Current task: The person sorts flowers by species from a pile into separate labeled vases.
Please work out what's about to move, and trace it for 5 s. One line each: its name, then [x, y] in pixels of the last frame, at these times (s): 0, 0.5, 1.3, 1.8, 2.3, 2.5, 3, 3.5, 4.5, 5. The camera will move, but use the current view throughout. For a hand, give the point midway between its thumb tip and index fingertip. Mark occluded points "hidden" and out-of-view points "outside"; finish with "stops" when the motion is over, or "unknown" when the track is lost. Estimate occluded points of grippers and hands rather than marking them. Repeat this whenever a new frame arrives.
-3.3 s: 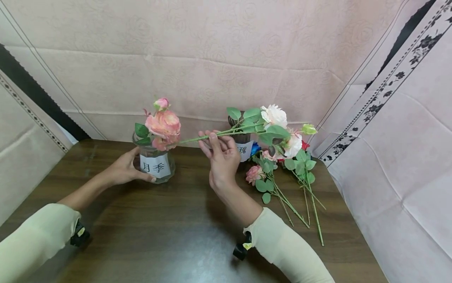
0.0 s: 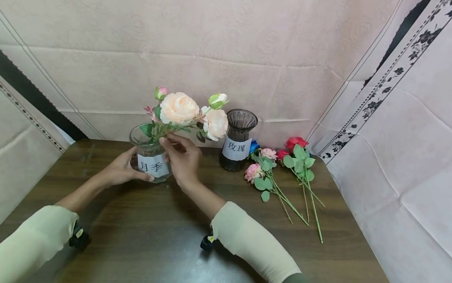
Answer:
blue rose: [254, 147] [254, 147] [254, 147] [254, 147] [254, 147] [254, 147] [255, 148] [265, 148] [283, 149] [282, 149]
right hand: [162, 137] [182, 157] [230, 165] [264, 171] [274, 185] [272, 189] [278, 188] [289, 183] [307, 188] [303, 186]

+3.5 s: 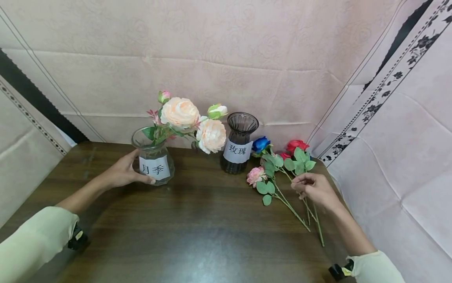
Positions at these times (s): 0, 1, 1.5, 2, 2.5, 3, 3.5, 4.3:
pink flower sprig: [267, 184] [267, 184] [267, 184] [267, 184] [267, 182] [265, 177] [264, 175] [261, 172]
blue rose: [266, 150] [283, 151] stops
right hand: [290, 185] [308, 190] [304, 189] [290, 197] [289, 209] [285, 205] [276, 206] [262, 206]

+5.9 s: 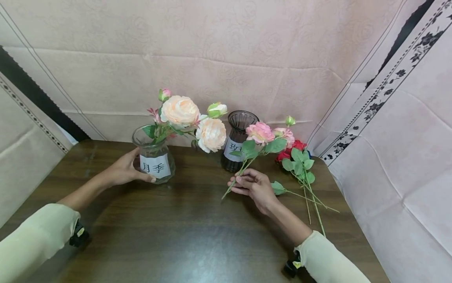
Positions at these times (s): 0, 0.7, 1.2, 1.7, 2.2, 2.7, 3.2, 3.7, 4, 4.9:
pink flower sprig: [259, 145] [267, 137] [255, 132] [242, 121] [228, 109] [216, 104] [195, 116] [196, 127] [207, 131] [173, 128]
right hand: [235, 178] [226, 157] [209, 146] [201, 130] [183, 127] [178, 129] [166, 135] [165, 141] [172, 139] [161, 147]

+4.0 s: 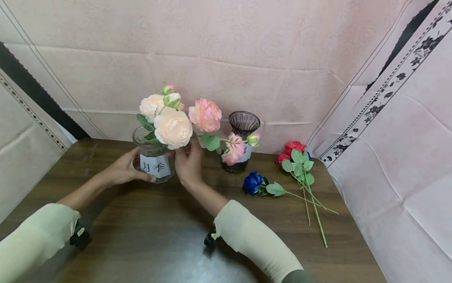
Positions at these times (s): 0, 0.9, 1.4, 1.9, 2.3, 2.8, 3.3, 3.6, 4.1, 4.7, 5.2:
pink flower sprig: [209, 131] [176, 128] [163, 122] stops
left hand: [152, 163] [154, 161] [153, 161] [152, 160] [149, 159] [146, 153] [133, 148] [133, 157] [181, 178] [210, 159] [223, 155]
right hand: [173, 138] [162, 147] [164, 146] [186, 156] [206, 159] [242, 151] [271, 153] [282, 155] [288, 164] [298, 190] [299, 201]

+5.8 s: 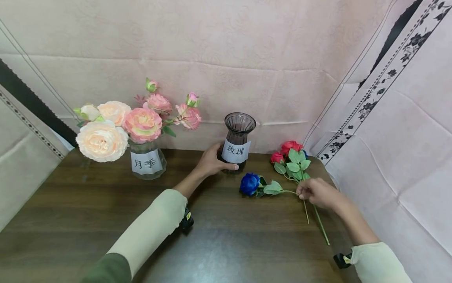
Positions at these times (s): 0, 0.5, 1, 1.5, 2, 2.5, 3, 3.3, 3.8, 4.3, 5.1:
blue rose: [257, 186] [264, 160] [276, 130] [311, 111] [346, 115] [357, 125] [363, 128] [359, 123] [331, 100] [299, 93] [259, 115]
right hand: [298, 197] [294, 186] [291, 169] [289, 159] [291, 146] [292, 133] [298, 123] [293, 117] [267, 114] [250, 119] [257, 137]

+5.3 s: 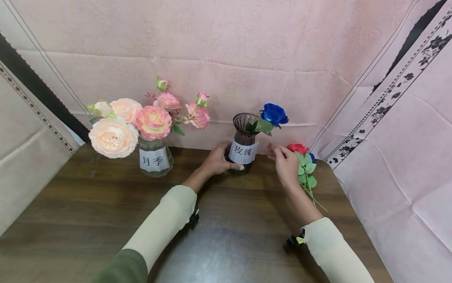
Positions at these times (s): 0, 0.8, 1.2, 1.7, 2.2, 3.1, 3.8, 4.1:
small red rose: [284, 160] [284, 160] [284, 160] [284, 160] [284, 163] [289, 149] [321, 136] [333, 132]
right hand: [270, 144] [297, 160] [306, 169] [307, 189] [304, 194] [304, 187] [301, 171] [302, 164]

